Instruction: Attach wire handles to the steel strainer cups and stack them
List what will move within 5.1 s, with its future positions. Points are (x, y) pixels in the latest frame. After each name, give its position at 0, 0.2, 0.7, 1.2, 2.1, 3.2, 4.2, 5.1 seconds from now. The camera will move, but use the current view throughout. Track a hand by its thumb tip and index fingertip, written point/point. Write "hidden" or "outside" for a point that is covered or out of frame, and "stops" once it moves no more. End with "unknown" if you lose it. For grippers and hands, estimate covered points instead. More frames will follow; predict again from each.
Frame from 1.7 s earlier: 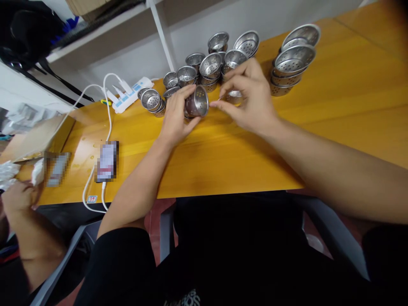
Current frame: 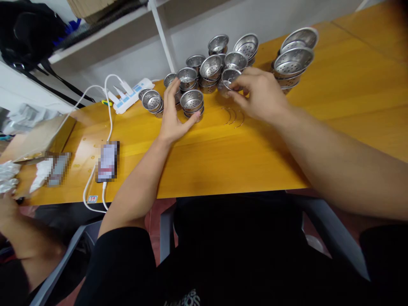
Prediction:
steel strainer cup: (229, 82) (208, 95) (202, 105) (204, 104) (185, 91) (192, 89) stops
steel strainer cup: (172, 96) (172, 96) (172, 96) (172, 96) hidden (174, 97) (194, 104) (196, 109)
left hand: (197, 119)/(179, 80) (207, 128)/(197, 85) (206, 129)/(202, 89) (204, 125)/(202, 89) (186, 107)/(173, 80) (177, 108)/(173, 92) (200, 127)/(186, 86) (203, 134)/(199, 91)
right hand: (222, 94)/(220, 95) (206, 113)/(200, 111) (205, 121)/(195, 113) (207, 121)/(209, 111) (213, 117)/(209, 97) (204, 126)/(194, 95) (205, 128)/(190, 89) (207, 130)/(200, 116)

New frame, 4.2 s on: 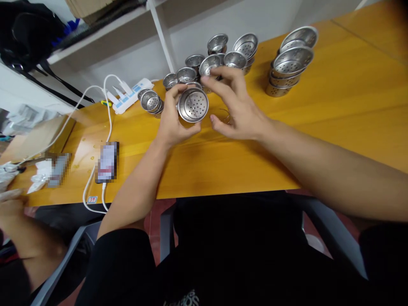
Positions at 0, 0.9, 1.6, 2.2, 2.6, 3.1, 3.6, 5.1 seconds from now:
short stack of steel strainer cups: (194, 116) (194, 116) (194, 116) (194, 116) (194, 116) (194, 117) (165, 124) hidden
steel strainer cup: (193, 105) (196, 110) (179, 93) (184, 88) (188, 91) (187, 93) (152, 104) (119, 103)
left hand: (199, 127)/(185, 86) (203, 135)/(198, 91) (187, 120)/(165, 80) (188, 106)/(170, 74) (190, 108)/(174, 73) (192, 114)/(176, 80) (163, 120)/(150, 93) (155, 111)/(153, 106)
right hand: (204, 128)/(189, 89) (206, 131)/(200, 117) (215, 111)/(210, 101) (198, 128)/(192, 84) (198, 130)/(187, 90) (198, 132)/(187, 92) (208, 122)/(202, 95) (208, 121)/(202, 108)

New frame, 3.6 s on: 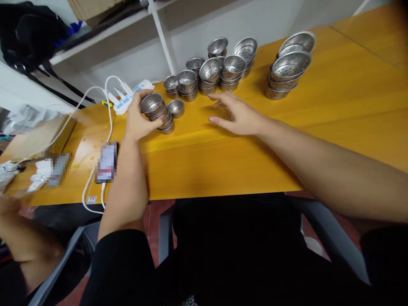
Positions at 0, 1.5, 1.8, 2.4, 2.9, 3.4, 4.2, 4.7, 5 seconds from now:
short stack of steel strainer cups: (165, 125) hidden (139, 121) stops
steel strainer cup: (152, 105) (120, 104) stops
steel strainer cup: (176, 108) (176, 108) (176, 108) (204, 104) stops
steel strainer cup: hidden (148, 101) (157, 103) (182, 103) (178, 96) (196, 117) (200, 119) (197, 117) (199, 115)
left hand: (163, 121)/(150, 94) (155, 112)/(153, 107) (165, 109)/(160, 110) (192, 116)/(171, 89) (190, 106)/(173, 86) (209, 134)/(202, 109) (207, 137)/(203, 109) (202, 133)/(196, 113) (201, 132)/(197, 107)
right hand: (208, 123)/(202, 97) (208, 122)/(202, 109) (207, 122)/(202, 111) (205, 123)/(198, 112) (204, 121)/(197, 107) (200, 129)/(190, 126) (201, 132)/(204, 124) (214, 123)/(221, 115) (214, 121)/(211, 107)

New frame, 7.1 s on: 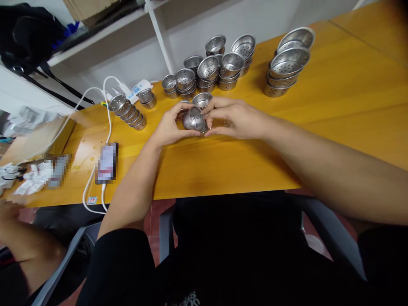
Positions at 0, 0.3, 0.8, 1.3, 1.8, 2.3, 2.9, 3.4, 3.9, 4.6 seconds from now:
steel strainer cup: (181, 107) (181, 107) (181, 107) (181, 107) (173, 98) (193, 110) (197, 116) (197, 117) (196, 117) (193, 110)
left hand: (200, 137)/(194, 107) (198, 129)/(190, 98) (201, 135)/(198, 106) (183, 116)/(176, 98) (180, 112)/(163, 87) (193, 133)/(195, 98) (198, 138)/(202, 103) (196, 140)/(201, 100) (196, 138)/(199, 104) (195, 129)/(191, 96)
right hand: (202, 137)/(209, 131) (216, 125)/(221, 118) (206, 129)/(200, 123) (204, 131)/(197, 116) (200, 130)/(194, 110) (203, 127)/(190, 124) (202, 131)/(204, 129) (201, 133)/(203, 123) (201, 131)/(203, 122) (209, 119)/(203, 101)

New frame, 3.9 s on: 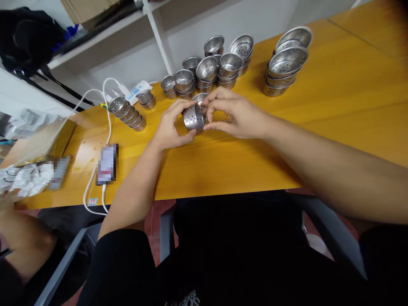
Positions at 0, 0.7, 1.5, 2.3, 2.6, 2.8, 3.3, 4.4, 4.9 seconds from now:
steel strainer cup: (200, 98) (200, 98) (200, 98) (208, 110) (210, 101) (198, 107) (196, 115) (194, 115) (189, 106)
steel strainer cup: (198, 130) (198, 130) (195, 129) (180, 119) (182, 122) stops
steel strainer cup: (197, 122) (197, 122) (193, 121) (179, 114) (181, 117) stops
steel strainer cup: (194, 118) (191, 111) (191, 110) (178, 107) stops
left hand: (195, 139)/(198, 104) (194, 129)/(190, 97) (195, 131)/(194, 95) (188, 125)/(176, 90) (191, 126)/(179, 88) (196, 131)/(188, 91) (200, 139)/(198, 101) (201, 138)/(197, 101) (194, 129)/(183, 92)
right hand: (200, 131)/(202, 123) (208, 120)/(202, 101) (196, 129)/(186, 114) (210, 119)/(207, 119) (210, 116)/(207, 110) (202, 124)/(199, 117) (204, 131)/(204, 124) (201, 128)/(203, 122) (203, 120)/(207, 115)

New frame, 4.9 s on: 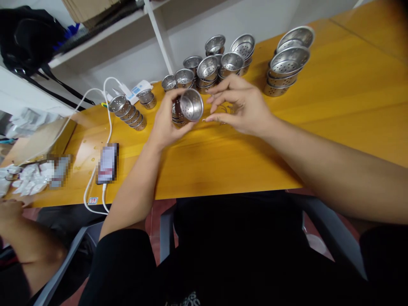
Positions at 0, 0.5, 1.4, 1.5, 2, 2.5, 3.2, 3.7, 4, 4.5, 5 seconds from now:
steel strainer cup: (190, 105) (175, 100) stops
steel strainer cup: (289, 61) (289, 61) (289, 61) (281, 63) (284, 50) (205, 103) (201, 112) (202, 111) (200, 112) (213, 128) (202, 99)
steel strainer cup: hidden hidden hidden hidden (274, 66) (196, 112) (195, 120) (195, 120) (194, 121) (204, 131) (194, 121)
left hand: (195, 128)/(185, 92) (181, 113)/(168, 85) (182, 110)/(164, 84) (182, 113)/(160, 83) (182, 114)/(157, 78) (206, 133)/(196, 88) (212, 127)/(205, 96) (212, 124)/(206, 96) (211, 129)/(203, 96) (219, 141)/(217, 118) (201, 131)/(196, 92)
right hand: (204, 120)/(208, 115) (215, 123)/(219, 118) (260, 85)/(274, 54) (265, 77)/(286, 56) (265, 80)/(270, 67) (204, 128)/(204, 111) (210, 122)/(217, 115) (215, 125)/(219, 114) (217, 124)/(223, 114) (225, 119)/(230, 109) (213, 109)/(219, 112)

